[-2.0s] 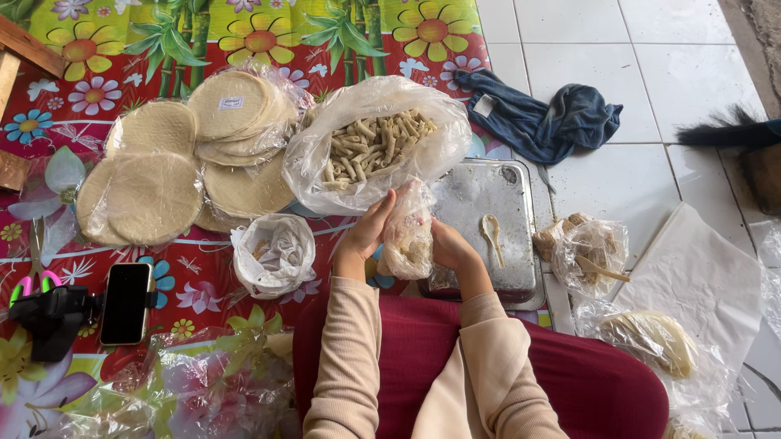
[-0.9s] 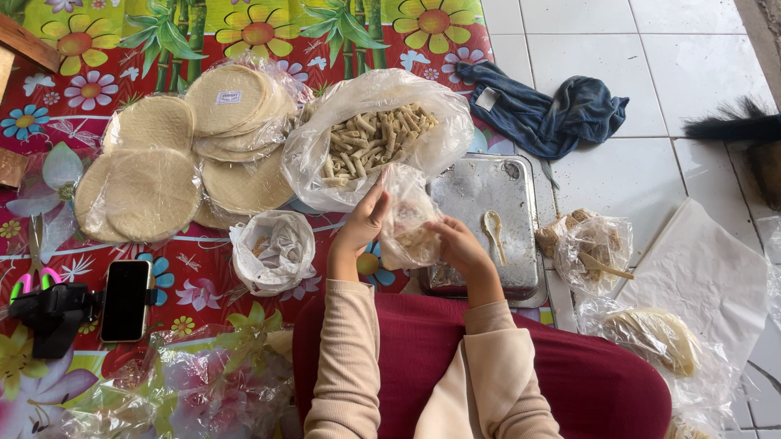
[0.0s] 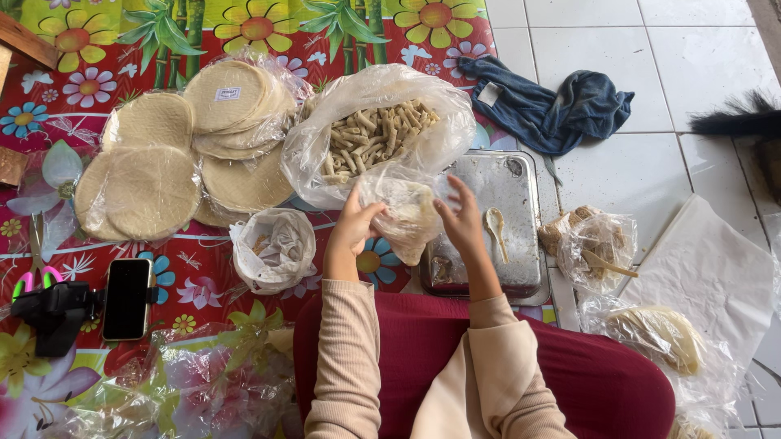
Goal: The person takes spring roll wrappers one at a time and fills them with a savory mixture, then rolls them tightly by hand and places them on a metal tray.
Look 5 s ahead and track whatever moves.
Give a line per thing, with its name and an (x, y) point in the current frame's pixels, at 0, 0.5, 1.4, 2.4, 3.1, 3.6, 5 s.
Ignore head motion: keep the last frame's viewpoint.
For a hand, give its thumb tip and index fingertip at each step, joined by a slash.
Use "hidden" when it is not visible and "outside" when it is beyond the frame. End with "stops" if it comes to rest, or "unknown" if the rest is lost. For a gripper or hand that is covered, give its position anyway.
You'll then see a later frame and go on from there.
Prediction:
small clear bag of filling: (403, 217) (393, 205) (381, 220) (375, 218) stops
clear bag of cut wrappers: (655, 338) (655, 338) (655, 338) (655, 338) (655, 338) (667, 288) (712, 317)
left hand: (382, 205)/(364, 176) (364, 194)/(372, 188) (341, 205)/(325, 195) (317, 204)/(318, 204) (322, 208)/(321, 209) (360, 209)/(356, 204) (704, 253)/(702, 257)
right hand: (437, 202)/(448, 181) (396, 239)/(399, 232) (411, 263)/(400, 253) outside/(754, 438) (662, 323)/(726, 307) (679, 299)/(695, 293) (723, 302)/(709, 294)

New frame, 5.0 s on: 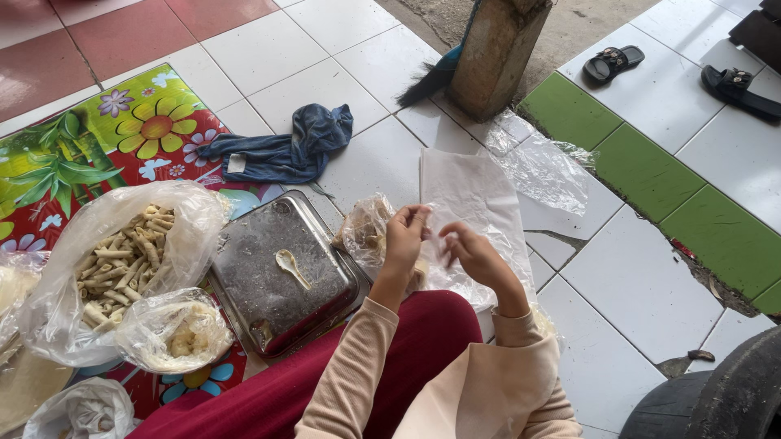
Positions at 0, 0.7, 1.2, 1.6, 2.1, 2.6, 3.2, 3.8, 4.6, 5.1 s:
clear bag of cut wrappers: (430, 254) (436, 266) (439, 252) (435, 247) (432, 248) (450, 241) (464, 270) (435, 267) (413, 268) (421, 266)
stack of triangular wrappers: hidden hidden hidden hidden hidden (449, 236) (484, 260) (456, 248) (243, 281) (249, 284)
left hand: (424, 209)/(429, 211) (457, 223)/(459, 219) (419, 267)/(411, 243) (417, 275)/(412, 253) (416, 276)/(413, 255) (457, 281)/(431, 221) (443, 262)/(446, 243) (426, 280)/(442, 265) (241, 289)/(247, 278) (235, 287)/(239, 279)
right hand: (446, 236)/(439, 235) (429, 255)/(422, 241) (462, 255)/(460, 241) (443, 248)/(444, 231) (438, 244)/(438, 234) (466, 236)/(453, 225) (497, 255)/(496, 250) (466, 255)/(461, 250) (259, 293)/(258, 271) (422, 267)/(421, 234)

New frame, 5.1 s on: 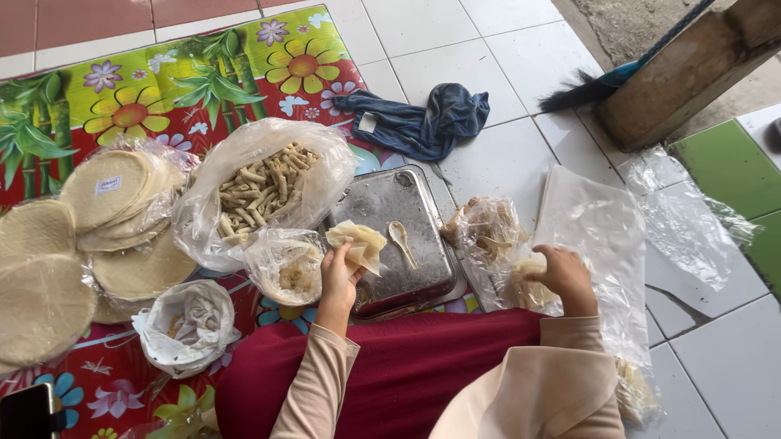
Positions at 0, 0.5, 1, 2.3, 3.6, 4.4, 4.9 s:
small cream plastic spoon: (400, 240) (400, 240) (400, 240) (424, 221) hidden hidden hidden
clear bag of cut wrappers: (531, 280) (543, 281) (551, 289) (561, 299) stops
stack of triangular wrappers: (358, 244) (359, 243) (360, 245) (339, 237) (323, 216) (331, 217) (334, 215)
left hand: (346, 244)/(350, 237) (349, 241)/(352, 237) (348, 242)/(353, 237) (321, 234)/(327, 228) (308, 221)/(313, 214) (314, 220)/(321, 215) (318, 219)/(325, 213)
right hand: (524, 280)/(533, 245) (532, 281)/(544, 267) (572, 268)/(561, 268) (434, 234)/(438, 233) (391, 204)/(388, 207) (397, 201)/(398, 198) (393, 191)/(396, 190)

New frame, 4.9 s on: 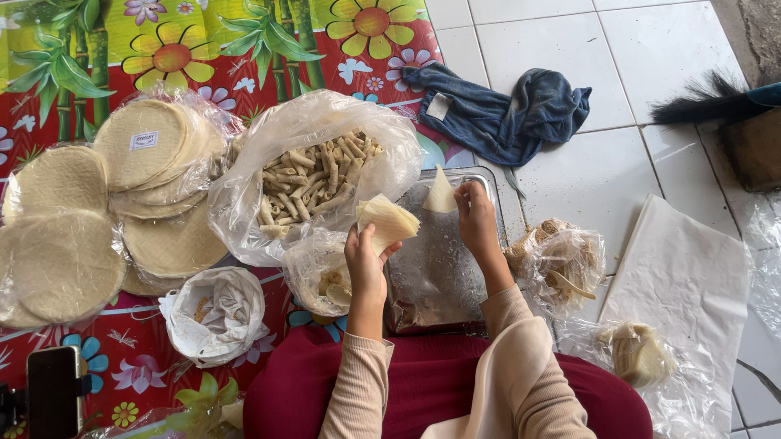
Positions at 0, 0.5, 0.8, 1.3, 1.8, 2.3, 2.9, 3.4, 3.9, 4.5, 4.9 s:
stack of triangular wrappers: (387, 221) (389, 220) (394, 221) (397, 221) (407, 230) (395, 222) (398, 223) (408, 230) (407, 228) (390, 221) (392, 222)
triangular wrapper sheet: hidden hidden hidden (426, 209) (434, 242) (433, 204) (435, 209) (438, 203) stops
left hand: (369, 225)/(377, 215) (373, 223)/(379, 214) (375, 222)/(386, 215) (393, 225)/(394, 216) (410, 231)/(410, 223) (387, 222)/(387, 215) (389, 224)/(390, 215) (406, 226)/(409, 224) (409, 228)/(408, 222) (378, 218)/(381, 215) (381, 219)/(384, 216)
right hand: (456, 194)/(459, 192) (456, 200)/(459, 201) (426, 206)/(427, 200) (439, 216)/(439, 212) (437, 237)/(427, 217) (444, 216)/(440, 211) (447, 227)/(437, 212) (415, 246)/(424, 223) (433, 232)/(434, 225) (444, 238)/(443, 232) (447, 251)/(439, 240)

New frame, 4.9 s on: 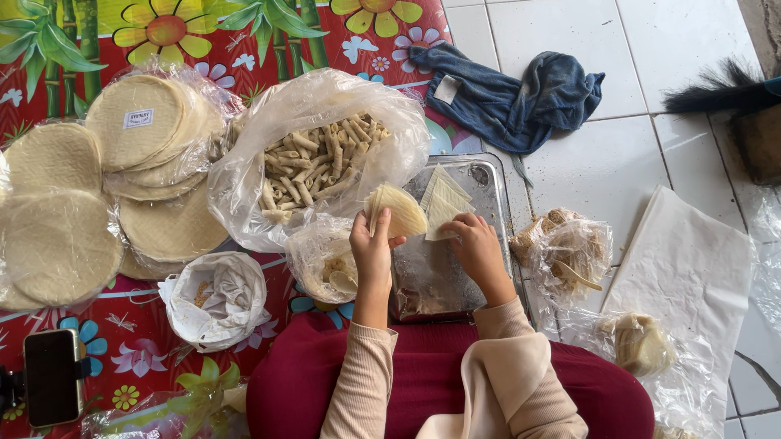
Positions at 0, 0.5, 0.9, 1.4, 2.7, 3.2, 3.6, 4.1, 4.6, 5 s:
triangular wrapper sheet: hidden hidden hidden hidden hidden hidden (427, 226) (449, 222) (447, 229) (447, 235)
left hand: (385, 209)/(388, 205) (386, 210)/(390, 206) (386, 208)/(390, 205) (385, 209)/(390, 206) (389, 210)/(392, 206) (406, 217)/(399, 207) (403, 216)/(402, 213) (390, 212)/(392, 210) stops
right hand: (451, 241)/(443, 230) (449, 243)/(455, 221) (456, 226)/(458, 227) (460, 219)/(469, 208) (463, 234)/(471, 222) (423, 233)/(432, 221) (438, 223)/(440, 215) (462, 229)/(464, 226) (458, 240)/(457, 244) (461, 246)/(459, 250)

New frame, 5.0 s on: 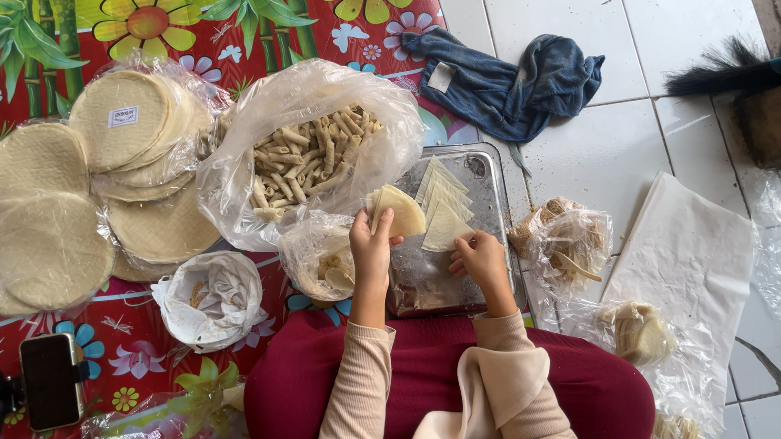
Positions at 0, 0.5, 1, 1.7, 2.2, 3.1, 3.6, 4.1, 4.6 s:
stack of triangular wrappers: (395, 211) (407, 216) (401, 214) (400, 217) (395, 232) (418, 283) (404, 269) (410, 270) (411, 271)
triangular wrapper sheet: hidden hidden (447, 228) (450, 246) (450, 254) stops
triangular wrapper sheet: hidden hidden hidden hidden hidden (430, 276) (449, 257) (453, 250) (455, 269)
left hand: (388, 209)/(390, 207) (409, 220)/(405, 212) (396, 209)/(395, 207) (392, 213)/(392, 208) (391, 229)/(388, 228) (410, 272)/(413, 272) (395, 265)/(396, 263) stops
right hand: (459, 240)/(458, 244) (421, 233)/(432, 217) (454, 230)/(458, 227) (450, 249)/(453, 248) (467, 269)/(467, 257) (434, 281)/(439, 260) (466, 253)/(464, 252) (458, 258)/(463, 257) (470, 283)/(475, 275)

